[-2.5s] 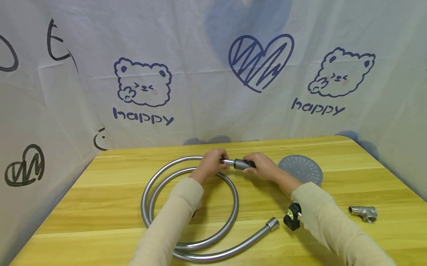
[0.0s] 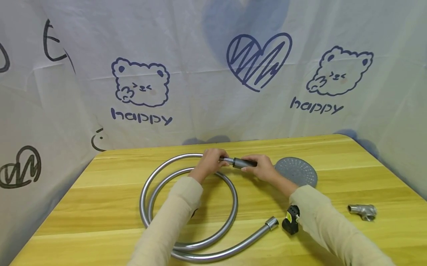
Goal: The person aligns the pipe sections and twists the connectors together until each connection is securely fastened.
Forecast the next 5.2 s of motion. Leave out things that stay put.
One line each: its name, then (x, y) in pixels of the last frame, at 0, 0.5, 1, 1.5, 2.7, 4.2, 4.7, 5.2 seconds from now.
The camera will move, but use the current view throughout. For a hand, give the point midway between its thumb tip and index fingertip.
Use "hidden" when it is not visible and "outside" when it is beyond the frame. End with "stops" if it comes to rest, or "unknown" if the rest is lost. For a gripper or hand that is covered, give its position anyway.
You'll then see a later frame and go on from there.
gray handheld shower head: (290, 168) (290, 167) (286, 164) stops
left hand: (227, 161) (225, 164) (222, 167) (222, 172) (226, 218) (211, 236) (207, 233) unknown
right hand: (239, 161) (238, 163) (236, 160) (236, 160) (242, 191) (278, 202) (295, 199) (311, 197)

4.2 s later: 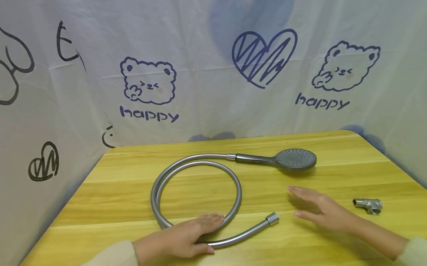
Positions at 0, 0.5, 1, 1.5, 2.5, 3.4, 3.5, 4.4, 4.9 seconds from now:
right hand: (284, 197) (300, 193) (316, 192) (328, 193) (350, 191) (361, 193) (361, 193) (360, 199) (359, 202)

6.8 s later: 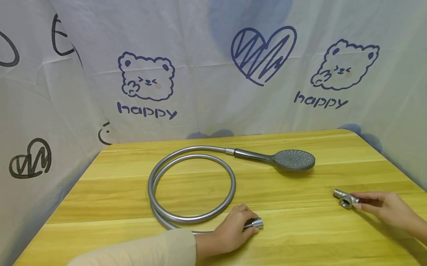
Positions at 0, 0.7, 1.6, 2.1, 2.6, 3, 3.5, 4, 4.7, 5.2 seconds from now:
metal T-shaped valve connector: (346, 199) (332, 196) (304, 204) (290, 209) (284, 213) (281, 217) (279, 218) (278, 219) (273, 219) (271, 217)
right hand: (344, 197) (330, 193) (303, 200) (289, 205) (284, 207) (281, 210) (279, 211) (278, 212) (272, 211) (270, 209)

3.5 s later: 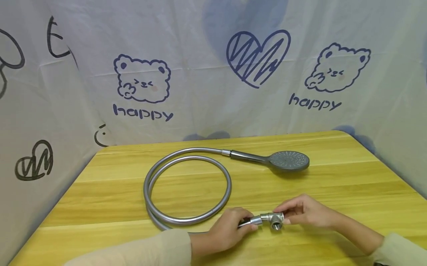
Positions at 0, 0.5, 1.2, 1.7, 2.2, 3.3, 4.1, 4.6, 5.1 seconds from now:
metal T-shaped valve connector: (274, 219) (273, 220) (268, 219) (266, 218) stops
right hand: (274, 212) (273, 213) (267, 211) stops

